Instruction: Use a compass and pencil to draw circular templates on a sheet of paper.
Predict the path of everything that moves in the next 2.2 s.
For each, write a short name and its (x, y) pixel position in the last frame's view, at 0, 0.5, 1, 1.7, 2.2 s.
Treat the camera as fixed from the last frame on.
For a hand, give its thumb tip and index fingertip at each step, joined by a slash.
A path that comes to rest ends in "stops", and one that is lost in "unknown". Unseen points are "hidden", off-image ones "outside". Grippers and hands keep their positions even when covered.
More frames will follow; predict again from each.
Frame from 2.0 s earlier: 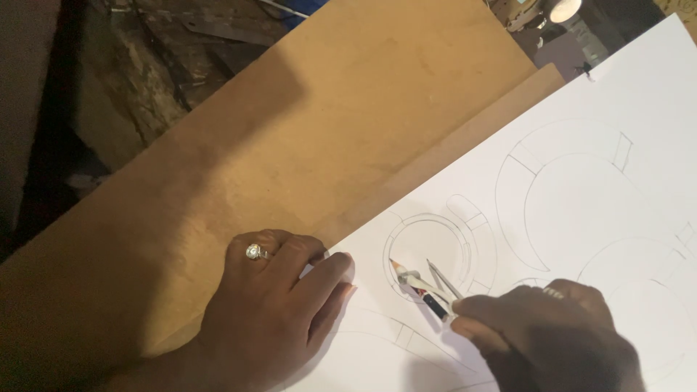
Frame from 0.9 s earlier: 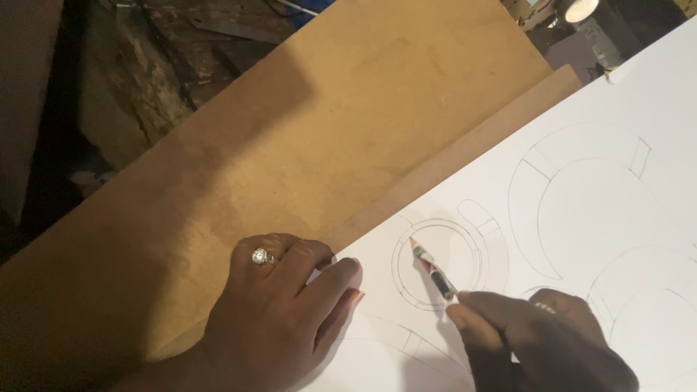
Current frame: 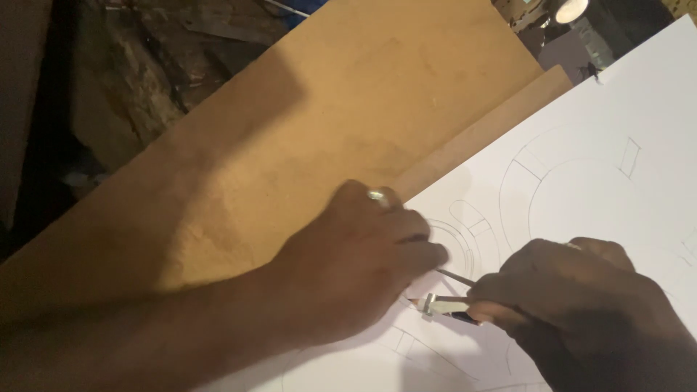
metal drawing compass with pencil: (449, 301) (474, 300) (454, 303) (466, 295) (466, 282)
left hand: (416, 278)/(437, 264) (441, 282)/(442, 290) (437, 280)/(438, 289) (435, 283)/(427, 286) (425, 295)/(414, 288)
right hand: (485, 318)/(478, 304) (503, 312)/(506, 293) (411, 310)/(435, 293) (461, 315)/(470, 293) (468, 271)/(460, 239)

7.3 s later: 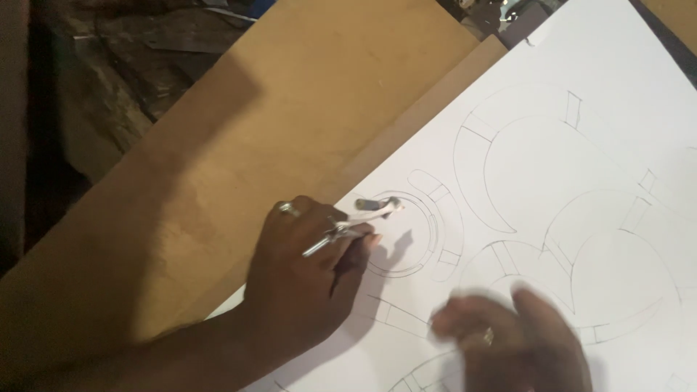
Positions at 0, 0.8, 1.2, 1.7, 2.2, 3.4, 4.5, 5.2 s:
metal drawing compass with pencil: (357, 220) (380, 213) (384, 217) (390, 219) (395, 240) (425, 229) (424, 225) (427, 232)
left hand: (365, 247)/(369, 235) (382, 239)/(378, 238) (381, 243)/(378, 238) (383, 243)/(379, 239) (382, 253)/(387, 231) (376, 259)/(375, 244) (376, 249)/(368, 247) (371, 248)/(373, 250)
right hand: outside/(494, 337) (460, 270)/(464, 246) (458, 270)/(463, 248) (457, 269)/(461, 247) (414, 236)/(419, 205) (408, 209)/(424, 193) (408, 209)/(423, 194) (457, 241)/(457, 230)

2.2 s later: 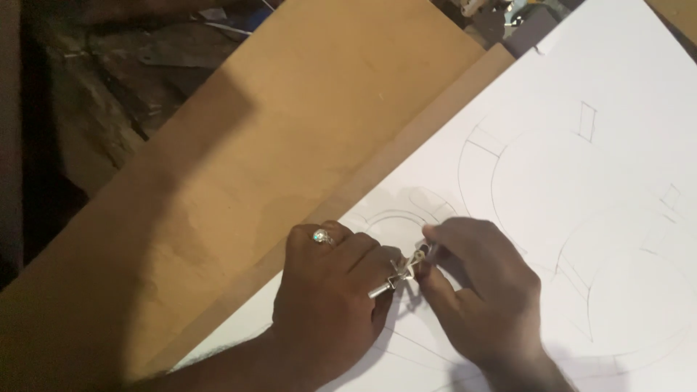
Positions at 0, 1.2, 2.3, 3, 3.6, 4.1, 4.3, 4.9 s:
metal drawing compass with pencil: (406, 268) (438, 257) (437, 253) (440, 258) (445, 270) (449, 274) (449, 272) (445, 264)
left hand: (392, 283)/(397, 260) (386, 289)/(384, 273) (386, 279)/(377, 277) (380, 276)/(382, 278) (375, 275)/(379, 276) (373, 276)/(380, 274) (375, 275)/(381, 274) (380, 275)/(379, 274)
right hand: (426, 262)/(431, 229) (419, 234)/(436, 217) (419, 233)/(435, 217) (472, 266)/(472, 254) (455, 299)/(466, 280) (454, 304)/(471, 280) (456, 300)/(469, 278) (457, 286)/(466, 269)

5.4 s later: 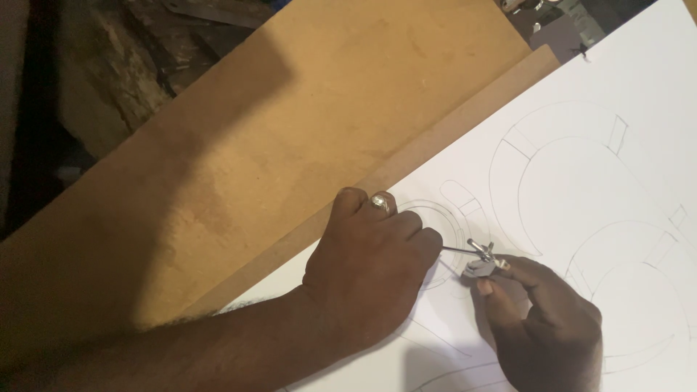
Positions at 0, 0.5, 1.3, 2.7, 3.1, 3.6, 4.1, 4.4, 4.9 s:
metal drawing compass with pencil: (479, 261) (481, 259) (483, 261) (482, 245) (482, 244) (481, 267) (474, 277) (479, 269) (482, 258)
right hand: (482, 284)/(498, 268) (484, 281)/(497, 264) (506, 256)/(499, 240) (482, 221)/(477, 204) (486, 222)/(476, 206) (496, 268)/(492, 254) (483, 306)/(488, 279) (485, 285)/(491, 266) (499, 245)/(488, 225)

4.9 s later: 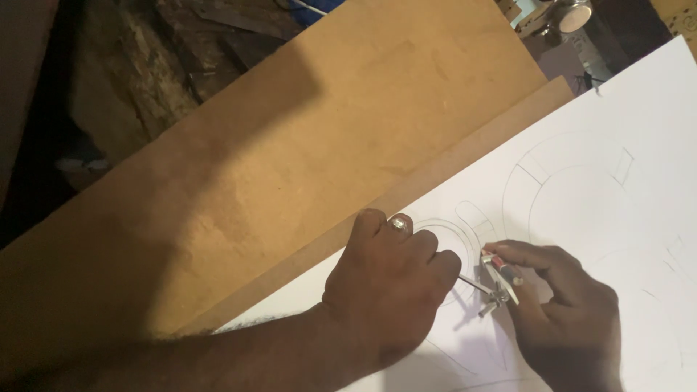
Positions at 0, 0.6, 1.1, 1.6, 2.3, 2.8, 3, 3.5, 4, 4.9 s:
metal drawing compass with pencil: (494, 283) (493, 265) (486, 279) (483, 296) (499, 284) (509, 269) (508, 269) (505, 264) stops
left hand: (430, 285)/(431, 282) (436, 282)/(435, 280) (438, 280)/(439, 279) (436, 283)/(438, 280) (445, 297)/(442, 289) (448, 294)/(441, 291) (448, 296)/(438, 292) (446, 293)/(438, 290) (445, 293)/(437, 290) (449, 288)/(442, 289)
right hand: (510, 271)/(500, 251) (495, 239)/(486, 220) (506, 277)/(526, 243) (486, 275)/(490, 255) (487, 256)/(515, 254) (493, 238)/(517, 239) (488, 233)/(515, 234) (482, 238)/(513, 232) (481, 236)/(510, 232) (481, 235)/(509, 228)

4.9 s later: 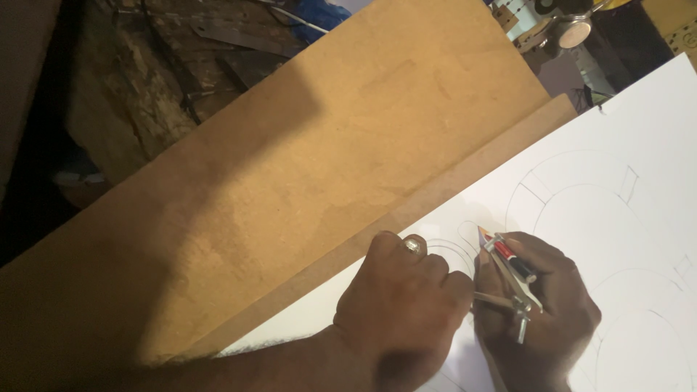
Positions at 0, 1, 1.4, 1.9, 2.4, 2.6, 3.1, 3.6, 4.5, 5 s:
metal drawing compass with pencil: (509, 281) (515, 298) (513, 301) (512, 304) (510, 300) (509, 301) (513, 302) stops
left hand: (453, 309)/(445, 309) (440, 291)/(436, 303) (444, 292)/(439, 301) (442, 294)/(436, 299) (440, 291)/(437, 299) (440, 292)/(435, 300) (439, 296)/(436, 297) (440, 293)/(437, 298) (443, 297)/(437, 307) (442, 298)/(435, 305)
right hand: (484, 252)/(512, 246) (526, 303)/(532, 296) (519, 317)/(528, 310) (515, 324)/(525, 315) (509, 321)/(522, 300) (514, 318)/(518, 294) (514, 320)/(519, 299) (516, 321)/(521, 298) (517, 323)/(522, 305) (519, 324)/(519, 308)

